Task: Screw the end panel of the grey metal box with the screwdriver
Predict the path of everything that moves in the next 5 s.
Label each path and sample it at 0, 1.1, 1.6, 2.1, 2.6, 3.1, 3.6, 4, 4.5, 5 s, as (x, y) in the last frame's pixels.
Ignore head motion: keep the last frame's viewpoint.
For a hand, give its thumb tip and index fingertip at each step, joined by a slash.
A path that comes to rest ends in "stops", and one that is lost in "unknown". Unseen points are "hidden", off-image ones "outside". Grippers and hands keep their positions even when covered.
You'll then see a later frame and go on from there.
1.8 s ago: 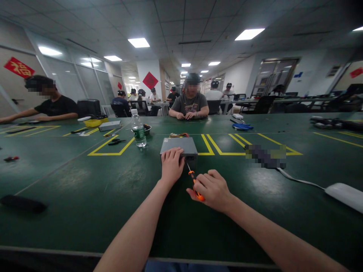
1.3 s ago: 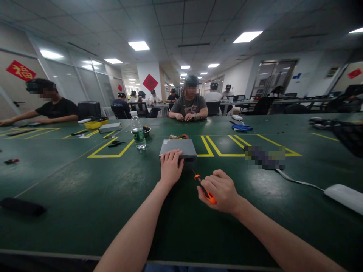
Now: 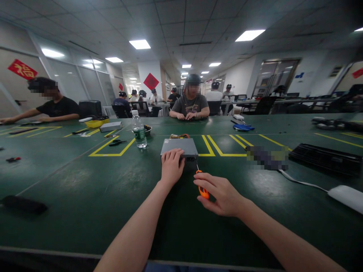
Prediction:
orange and black screwdriver: (200, 180) (203, 178) (200, 181) (200, 180) (199, 180) (198, 182) (202, 181) (200, 180) (195, 180) (188, 182)
right hand: (200, 198)/(195, 184) (201, 189)/(200, 189) (198, 197)/(198, 187) (198, 199)/(195, 186) (198, 198)/(195, 186) (196, 200)/(194, 190) (198, 194)/(200, 190) (198, 192)/(197, 190) (194, 191)/(191, 189) (188, 204)/(184, 188)

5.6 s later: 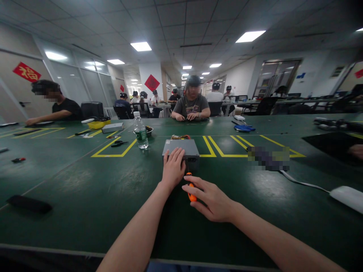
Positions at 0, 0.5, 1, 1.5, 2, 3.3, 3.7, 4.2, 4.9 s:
orange and black screwdriver: (191, 183) (189, 185) (189, 185) (189, 186) (190, 186) (193, 183) (199, 180) (211, 178) (211, 179)
right hand: (192, 205)/(183, 190) (191, 208)/(183, 195) (191, 208)/(184, 194) (190, 210)/(185, 196) (189, 213)/(186, 196) (191, 200)/(193, 188) (197, 184)/(198, 181) (209, 181)/(212, 180) (205, 182)/(205, 183)

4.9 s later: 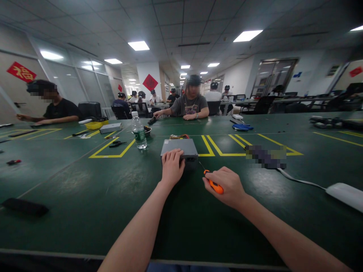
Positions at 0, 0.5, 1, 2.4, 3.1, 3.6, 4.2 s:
orange and black screwdriver: (210, 178) (206, 172) (215, 174) (205, 184) stops
right hand: (204, 182)/(204, 182) (206, 176)/(204, 175) (214, 177)/(216, 179) (200, 177)/(201, 181) stops

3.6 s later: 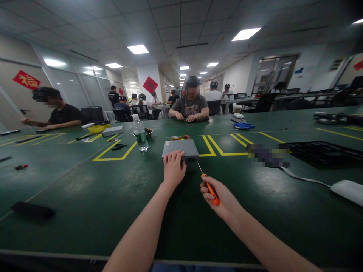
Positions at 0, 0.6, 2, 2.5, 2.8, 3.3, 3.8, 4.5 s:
orange and black screwdriver: (207, 184) (207, 184) (206, 183) (203, 186) (197, 185) (196, 183) (196, 181) (191, 184)
left hand: (183, 162)/(185, 154) (183, 162)/(185, 154) (184, 162)/(185, 154) (184, 161)/(185, 154) (184, 161)/(185, 154) (183, 161)/(184, 153) (191, 167)/(195, 167) (190, 166)/(192, 167)
right hand: (203, 177)/(204, 179) (203, 176)/(204, 180) (205, 175)/(200, 178) (201, 177)/(197, 182) (195, 177)/(191, 183) (194, 175)/(190, 180) (195, 173)/(189, 178) (225, 164)/(197, 169)

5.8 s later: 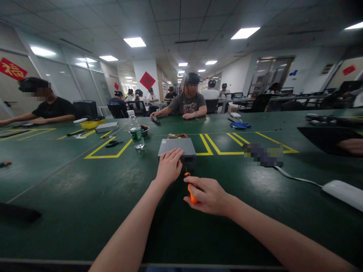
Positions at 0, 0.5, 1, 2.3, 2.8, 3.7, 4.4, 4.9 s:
right hand: (188, 201)/(188, 193) (187, 210)/(185, 199) (187, 211)/(187, 194) (187, 195)/(182, 192) (193, 193)/(185, 189) (186, 178)/(190, 185) (187, 177)/(187, 181) (187, 177)/(187, 179)

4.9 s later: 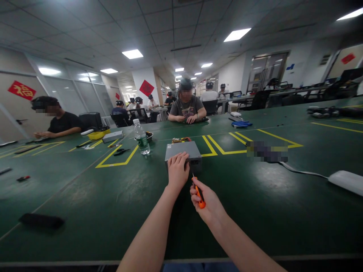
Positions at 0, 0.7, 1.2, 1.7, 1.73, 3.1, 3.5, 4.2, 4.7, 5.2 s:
orange and black screwdriver: (197, 188) (203, 187) (210, 186) stops
right hand: (194, 178)/(194, 180) (202, 180)/(199, 183) (209, 178)/(205, 182) (207, 178)/(206, 182) (206, 178)/(206, 182) (207, 177)/(204, 179) (207, 177)/(202, 178) (207, 177)/(205, 179) stops

